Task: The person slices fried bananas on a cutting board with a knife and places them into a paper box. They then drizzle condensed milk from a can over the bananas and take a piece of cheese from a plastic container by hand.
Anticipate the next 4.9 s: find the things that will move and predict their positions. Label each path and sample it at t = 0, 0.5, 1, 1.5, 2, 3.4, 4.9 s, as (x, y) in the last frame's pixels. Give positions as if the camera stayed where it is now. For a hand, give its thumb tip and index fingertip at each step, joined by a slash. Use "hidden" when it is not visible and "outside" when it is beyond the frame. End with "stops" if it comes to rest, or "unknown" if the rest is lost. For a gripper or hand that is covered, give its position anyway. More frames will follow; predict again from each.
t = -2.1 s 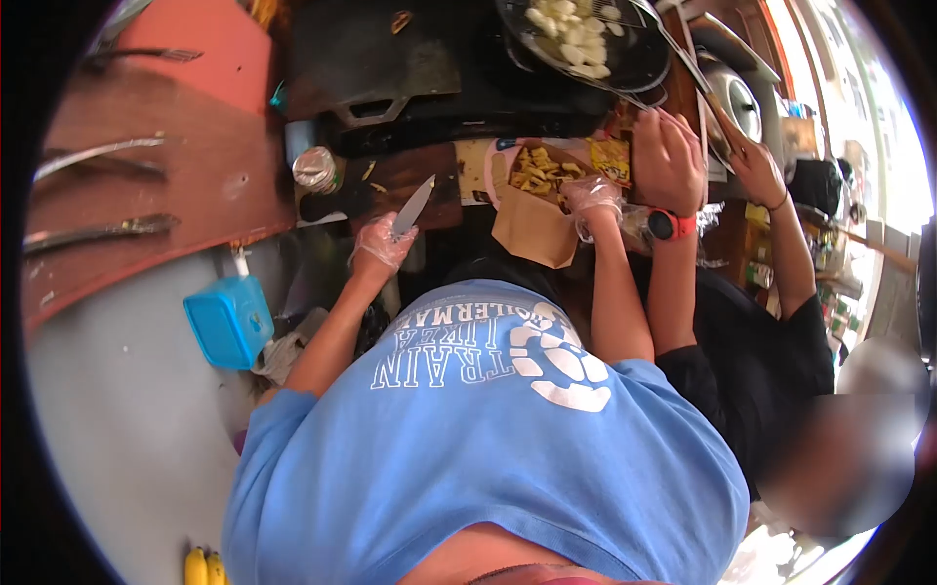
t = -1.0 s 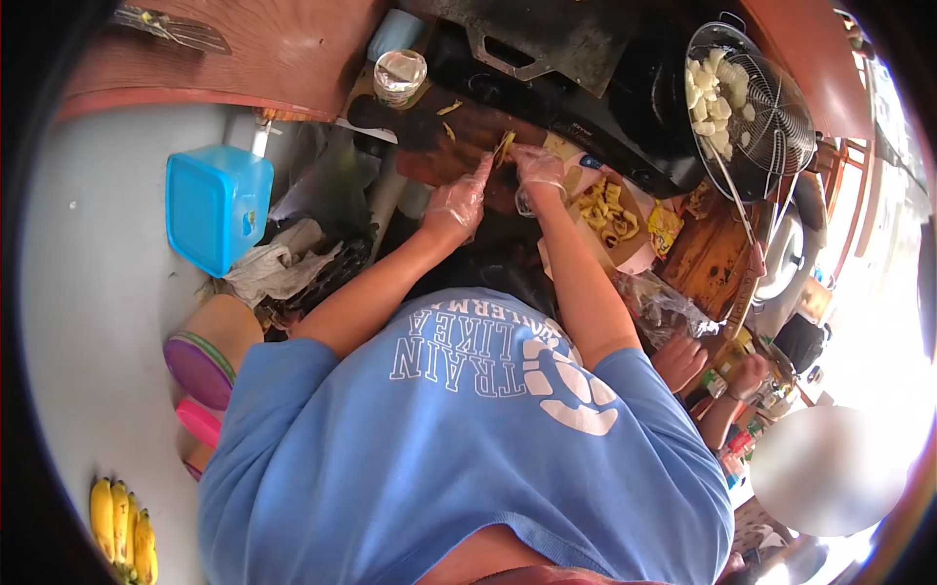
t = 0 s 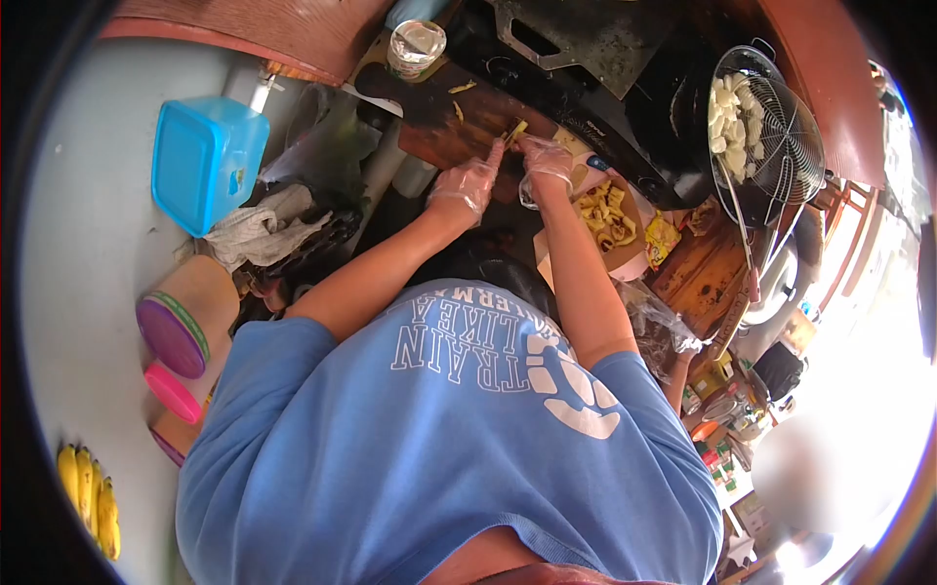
white-handled kitchen knife: (499, 145) (498, 145) (485, 148) (476, 154) (431, 179) (497, 147) (471, 156)
left hand: (478, 187)/(496, 141) (475, 186)/(493, 139) (471, 181)/(484, 145) (462, 187)/(474, 150) (426, 191)/(429, 169) (476, 168)/(501, 136) (468, 175)/(476, 154)
right hand: (523, 139)/(516, 143) (521, 139)/(517, 147) (522, 139)/(515, 147) (519, 140)/(516, 148) (518, 148)/(513, 153) (527, 147)/(536, 139) (612, 263)/(631, 243)

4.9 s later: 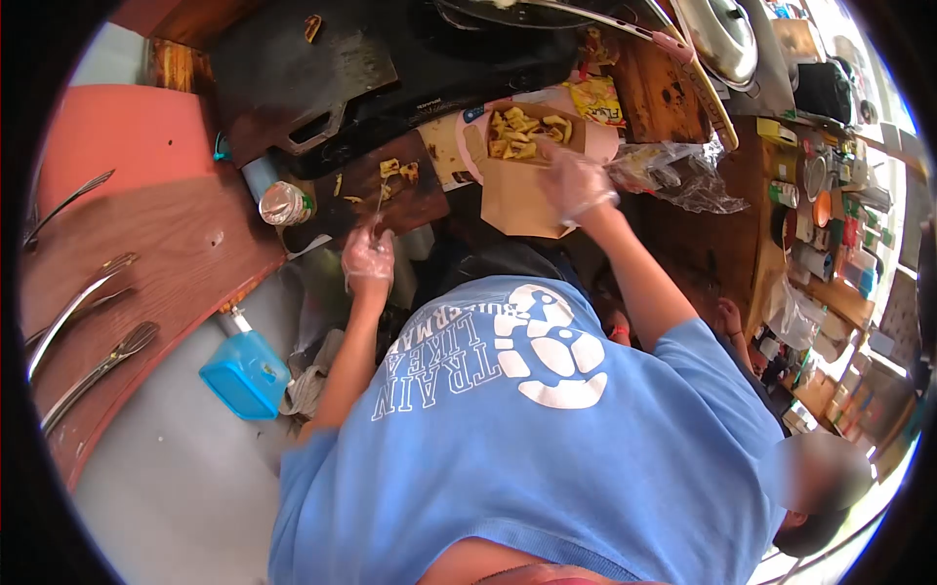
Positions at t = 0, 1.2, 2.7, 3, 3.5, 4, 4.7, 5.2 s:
white-handled kitchen knife: (375, 222) (417, 155) (392, 211) (391, 213) (397, 210) stops
left hand: (386, 234)/(377, 218) (437, 171)/(411, 168) (397, 228)/(392, 221) (398, 235)/(387, 213) (420, 240)/(389, 211) (425, 240)/(397, 214) stops
right hand: (545, 174)/(546, 141) (600, 157)/(601, 149) (406, 177)/(414, 167) (413, 178)/(416, 170) stops

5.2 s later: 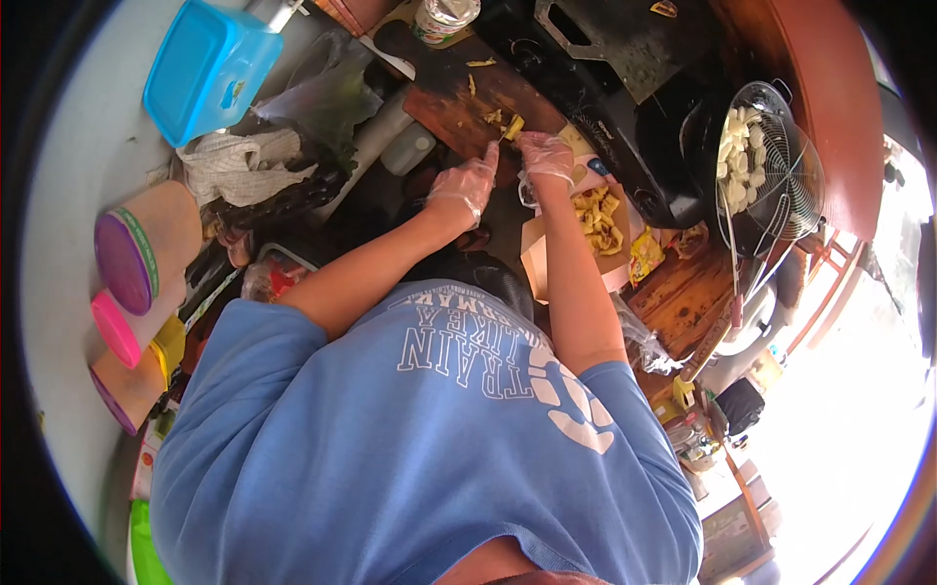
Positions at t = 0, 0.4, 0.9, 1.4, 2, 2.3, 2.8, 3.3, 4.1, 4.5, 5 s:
white-handled kitchen knife: (495, 148) (471, 142) (447, 122) (487, 137) (481, 138) (537, 135) (649, 7) (595, 71) (475, 138) (471, 137) (478, 128)
browned fried banana piece: (663, 7) (663, 7) (663, 7) (663, 7) (663, 7) (663, 7) (656, 30) (604, 98) (505, 133) stops
yellow fried banana slice: (514, 127) (514, 124) (532, 141) hidden hidden hidden hidden hidden hidden hidden hidden
left hand: (476, 188)/(488, 145) (465, 157)/(473, 128) (455, 131)/(459, 100) (497, 150)/(508, 123) (455, 143)/(490, 145) (511, 122)/(538, 127) (636, 0)/(648, 9) (572, 63)/(589, 67) (440, 158)/(466, 138) (436, 164)/(464, 135) (441, 162)/(471, 126)
right hand: (519, 135)/(520, 138) (527, 131)/(527, 136) (530, 152)/(541, 151) (634, 257)/(632, 254) (567, 191)/(555, 190) (587, 256)/(582, 250) (582, 270)/(582, 261) (600, 144)/(597, 138) (520, 152)/(521, 150) (512, 148)/(511, 143) (509, 132)/(509, 130)

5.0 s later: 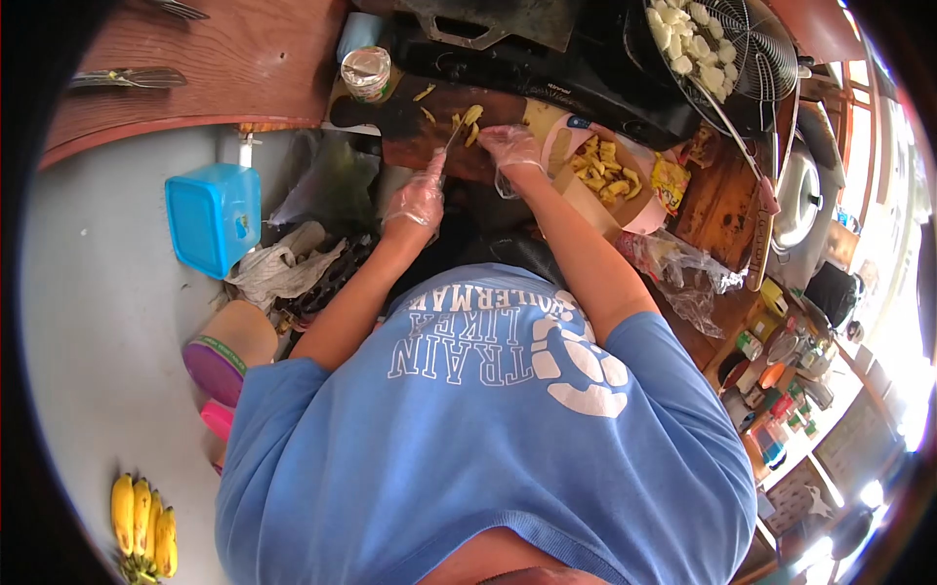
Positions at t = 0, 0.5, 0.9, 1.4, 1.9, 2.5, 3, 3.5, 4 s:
white-handled kitchen knife: (447, 149) (455, 146) (456, 147) (458, 148) (456, 156) (465, 158) (464, 159) (464, 162) (466, 154)
left hand: (432, 192)/(439, 151) (447, 185)/(450, 149) (447, 189)/(450, 151) (450, 189)/(451, 151) (449, 197)/(448, 157) (456, 201)/(459, 159) (456, 202)/(458, 161) (454, 204)/(457, 163) (450, 191)/(462, 154)
right hand: (479, 136)/(481, 134) (474, 135)/(478, 135) (474, 136)/(477, 135) (473, 135)/(478, 136) (475, 142)/(480, 141) (477, 144)/(484, 143) (478, 143)/(481, 144) (483, 142)/(483, 146) (496, 139)/(501, 143)

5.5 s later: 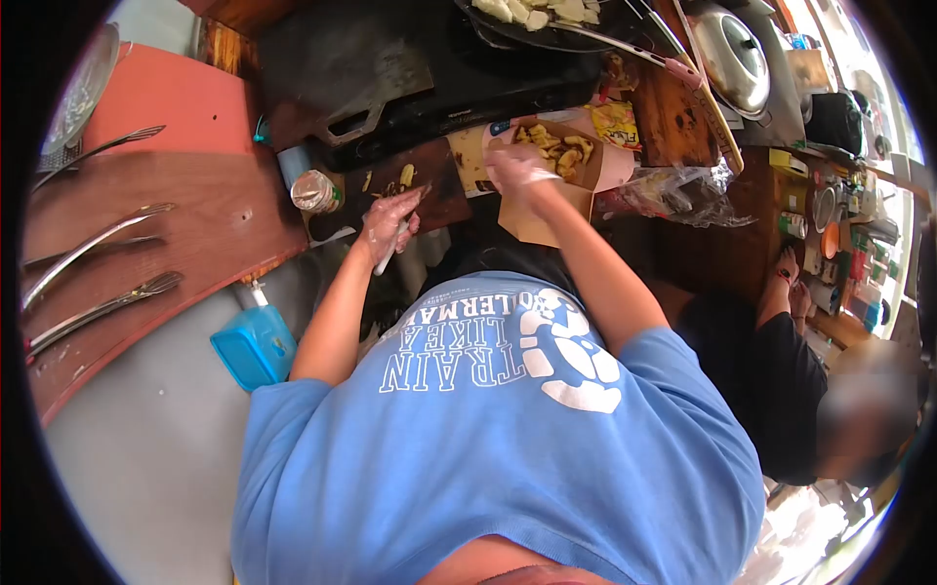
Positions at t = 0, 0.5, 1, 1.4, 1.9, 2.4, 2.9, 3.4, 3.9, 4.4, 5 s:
white-handled kitchen knife: (400, 231) (370, 230) (405, 210) (418, 204) stops
green and white shaker can: (792, 224) (792, 224) (792, 224) (792, 224) (792, 224) (792, 224) (792, 224) (792, 224) (790, 225) (795, 232) (675, 218)
left hand: (417, 198)/(427, 194) (402, 211)/(410, 196) (444, 198)/(442, 186) (580, 159)/(585, 137) (477, 250)/(466, 237) (335, 178)/(293, 188) (344, 198)/(305, 201) (345, 207)/(295, 214) (461, 277)/(425, 246) (501, 283)/(483, 252) (690, 235)/(660, 186)
right hand: (488, 156)/(488, 167) (523, 215)/(522, 204) (594, 176)/(600, 180) (595, 188)/(597, 191) (589, 180)/(585, 189) (599, 205)/(594, 207) (609, 222)/(603, 223) (752, 249)/(748, 257) (799, 220)/(803, 234) (802, 230)/(808, 247) (696, 268)/(735, 229)

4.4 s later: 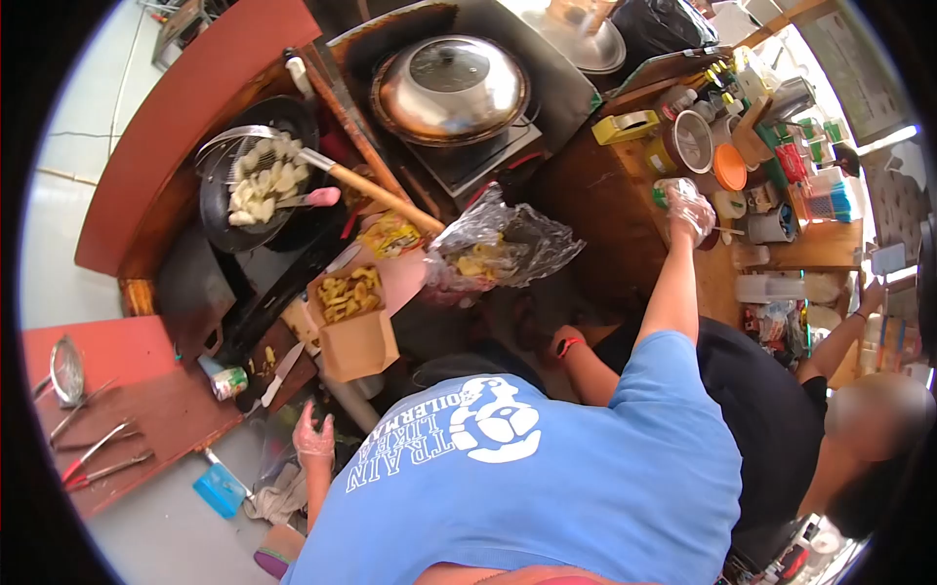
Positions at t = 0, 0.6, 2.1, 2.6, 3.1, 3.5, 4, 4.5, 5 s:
green and white shaker can: (672, 195) (361, 339) (300, 284) (281, 286) (302, 299) (329, 273) (315, 297) (297, 281) (281, 296)
left hand: (329, 420)/(307, 402) (342, 361)/(339, 318) (320, 316)/(311, 281) (300, 321)/(292, 290) (317, 335)/(314, 308) (344, 313)/(343, 286) (327, 335)/(326, 310) (311, 320)/(310, 298) (300, 323)/(286, 302)
right hand: (667, 190)/(693, 200) (337, 394)/(349, 342) (505, 256)/(514, 253) (469, 392)/(474, 386) (471, 402)/(476, 394) (472, 400)/(476, 393) (466, 402)/(470, 394) (442, 405)/(447, 396) (416, 407)/(423, 400)

